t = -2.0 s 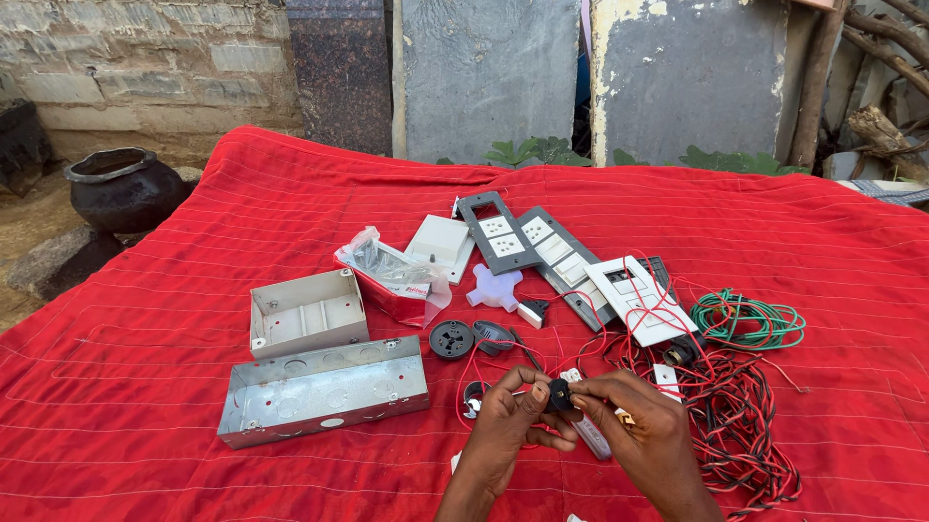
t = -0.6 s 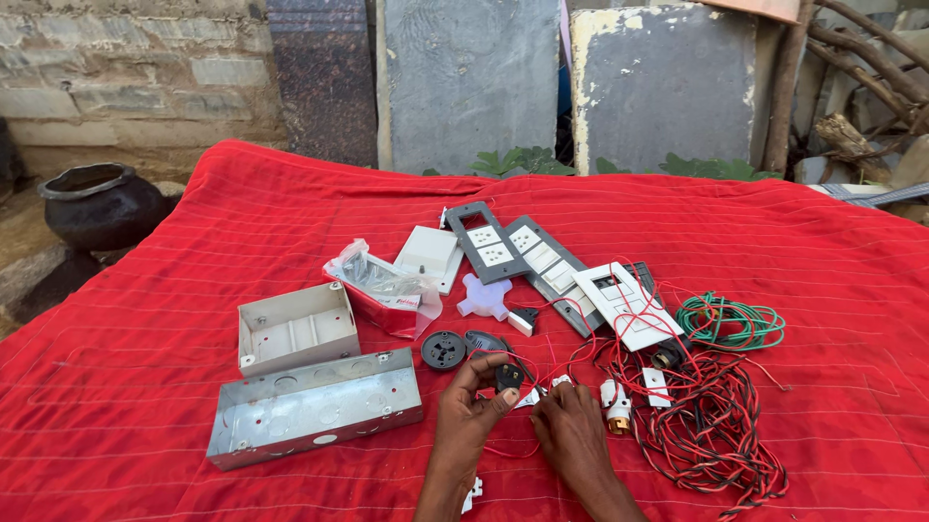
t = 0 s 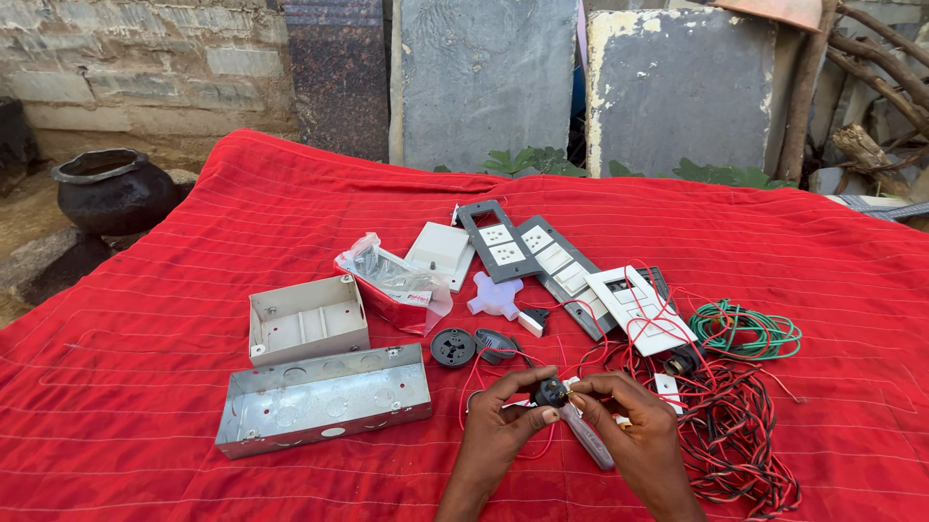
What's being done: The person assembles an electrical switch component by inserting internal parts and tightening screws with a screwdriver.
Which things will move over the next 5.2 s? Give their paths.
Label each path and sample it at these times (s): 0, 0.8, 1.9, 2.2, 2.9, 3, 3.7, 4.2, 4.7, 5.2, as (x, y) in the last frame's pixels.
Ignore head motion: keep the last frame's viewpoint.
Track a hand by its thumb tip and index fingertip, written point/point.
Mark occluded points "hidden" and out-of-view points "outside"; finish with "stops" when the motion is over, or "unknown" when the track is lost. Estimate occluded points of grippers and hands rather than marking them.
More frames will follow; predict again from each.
left hand: (557, 415)/(552, 370) (563, 418)/(557, 373) (566, 420)/(561, 374) (564, 415)/(557, 370) (565, 416)/(558, 373) (564, 414)/(557, 374) (557, 405)/(535, 379) (539, 386)/(537, 380) (532, 391)/(536, 385) (524, 383)/(530, 372)
right hand: (578, 403)/(575, 389) (574, 408)/(574, 389) (580, 412)/(573, 394) (577, 410)/(574, 391) (575, 403)/(575, 394) (573, 402)/(576, 395) (537, 424)/(541, 361) (544, 404)/(554, 369) stops

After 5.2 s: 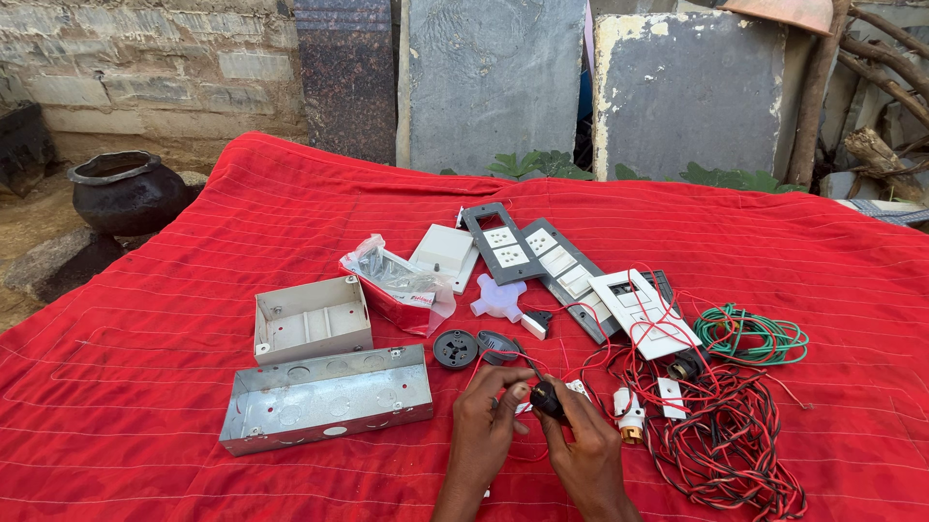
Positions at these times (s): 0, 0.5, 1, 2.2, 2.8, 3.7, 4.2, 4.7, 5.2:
left hand: (525, 383)/(531, 373) (530, 389)/(529, 389) (531, 383)/(523, 383) (528, 390)/(533, 380) (526, 415)/(524, 397) (529, 409)/(520, 404) (523, 397)/(515, 396) (522, 382)/(516, 385) (521, 385)/(518, 385)
right hand: (541, 410)/(550, 374) (548, 411)/(552, 375) (550, 405)/(556, 370) (534, 426)/(528, 385) (538, 440)/(533, 387) (543, 436)/(539, 391) (535, 428)/(532, 395) (530, 417)/(535, 384) (536, 416)/(542, 386)

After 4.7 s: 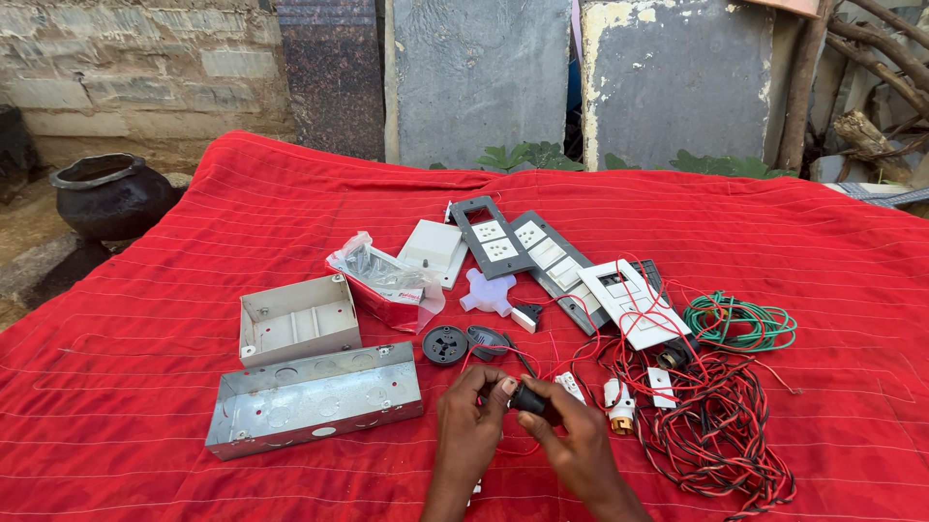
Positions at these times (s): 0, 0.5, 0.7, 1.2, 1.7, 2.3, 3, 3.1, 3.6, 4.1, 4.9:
small black cylindrical electrical component: (530, 400) (530, 400) (530, 401) (531, 401) (535, 397) (547, 383) (535, 393) (541, 395) (546, 401) (544, 401) (532, 398)
left hand: (512, 380)/(507, 383) (512, 383)/(510, 383) (508, 382)/(510, 384) (501, 383)/(512, 387) (516, 385)/(521, 385) (560, 405)/(560, 369) (551, 411)/(542, 366) (559, 413)/(546, 373) (558, 413)/(545, 382) (558, 415)/(550, 382) (549, 413)/(542, 374)
right hand: (522, 415)/(526, 381) (527, 414)/(532, 383) (522, 416)/(531, 386) (536, 414)/(528, 386) (536, 413)/(533, 383) (569, 383)/(549, 376) (563, 391)/(557, 381) (564, 388)/(561, 382) (563, 391)/(562, 388) (564, 393)/(562, 390) (567, 394)/(558, 383)

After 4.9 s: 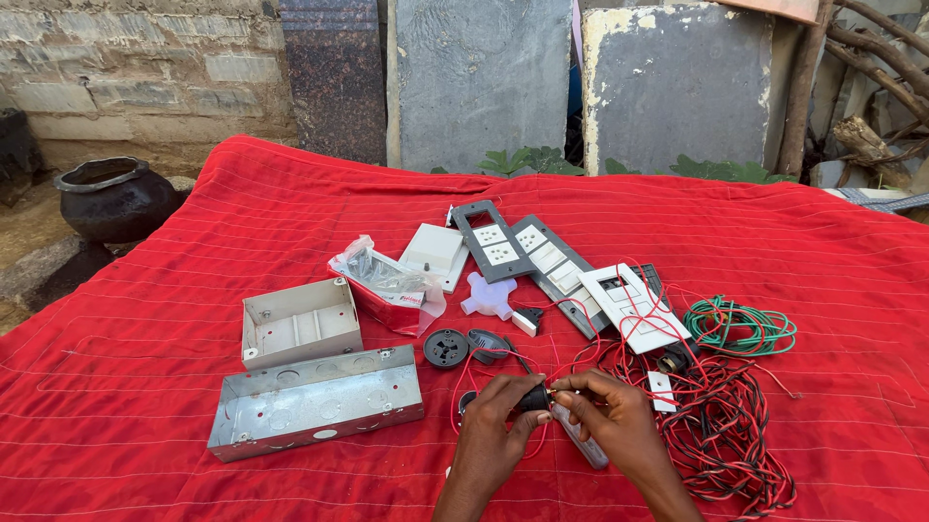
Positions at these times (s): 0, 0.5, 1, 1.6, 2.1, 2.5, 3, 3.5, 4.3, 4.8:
small black cylindrical electrical component: (533, 399) (543, 415) (545, 407) (546, 414) (546, 397) (538, 403) (522, 408) stops
tiny brass terminal pin: (552, 393) hidden hidden hidden hidden hidden (538, 410) (537, 409) stops
left hand: (549, 415)/(542, 375) (551, 428)/(550, 399) (553, 428)/(554, 386) (529, 389)/(543, 422) (556, 413)/(549, 383) (525, 381)/(540, 414) (510, 374)/(524, 422) stops
right hand: (567, 395)/(558, 385) (563, 413)/(575, 416) (568, 400)/(574, 415) (564, 406)/(576, 419) (568, 388)/(574, 405) (556, 400)/(567, 414) (548, 413)/(554, 391) (549, 412)/(548, 402) (543, 414)/(542, 402) (542, 418)/(540, 405)

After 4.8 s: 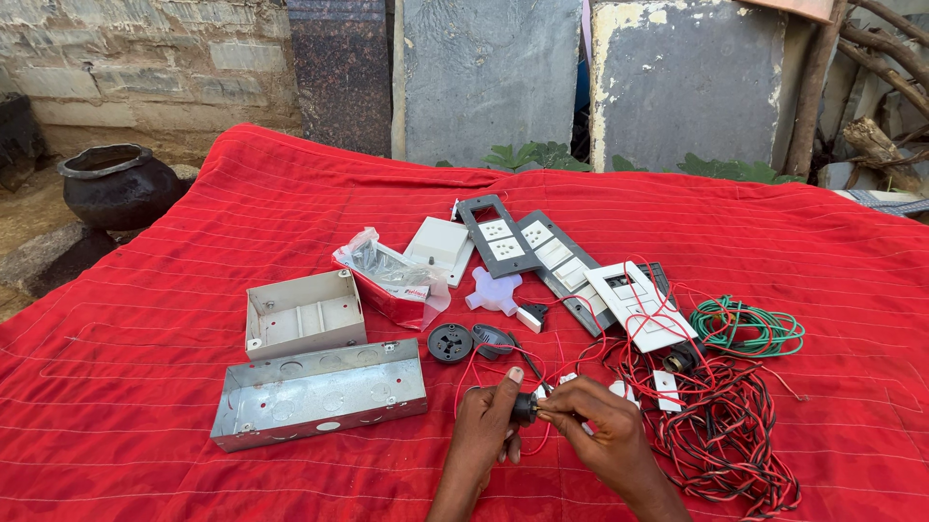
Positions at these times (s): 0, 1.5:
tiny brass terminal pin: (536, 407) (548, 391)
right hand: (547, 416)/(545, 403) (554, 404)/(550, 380)

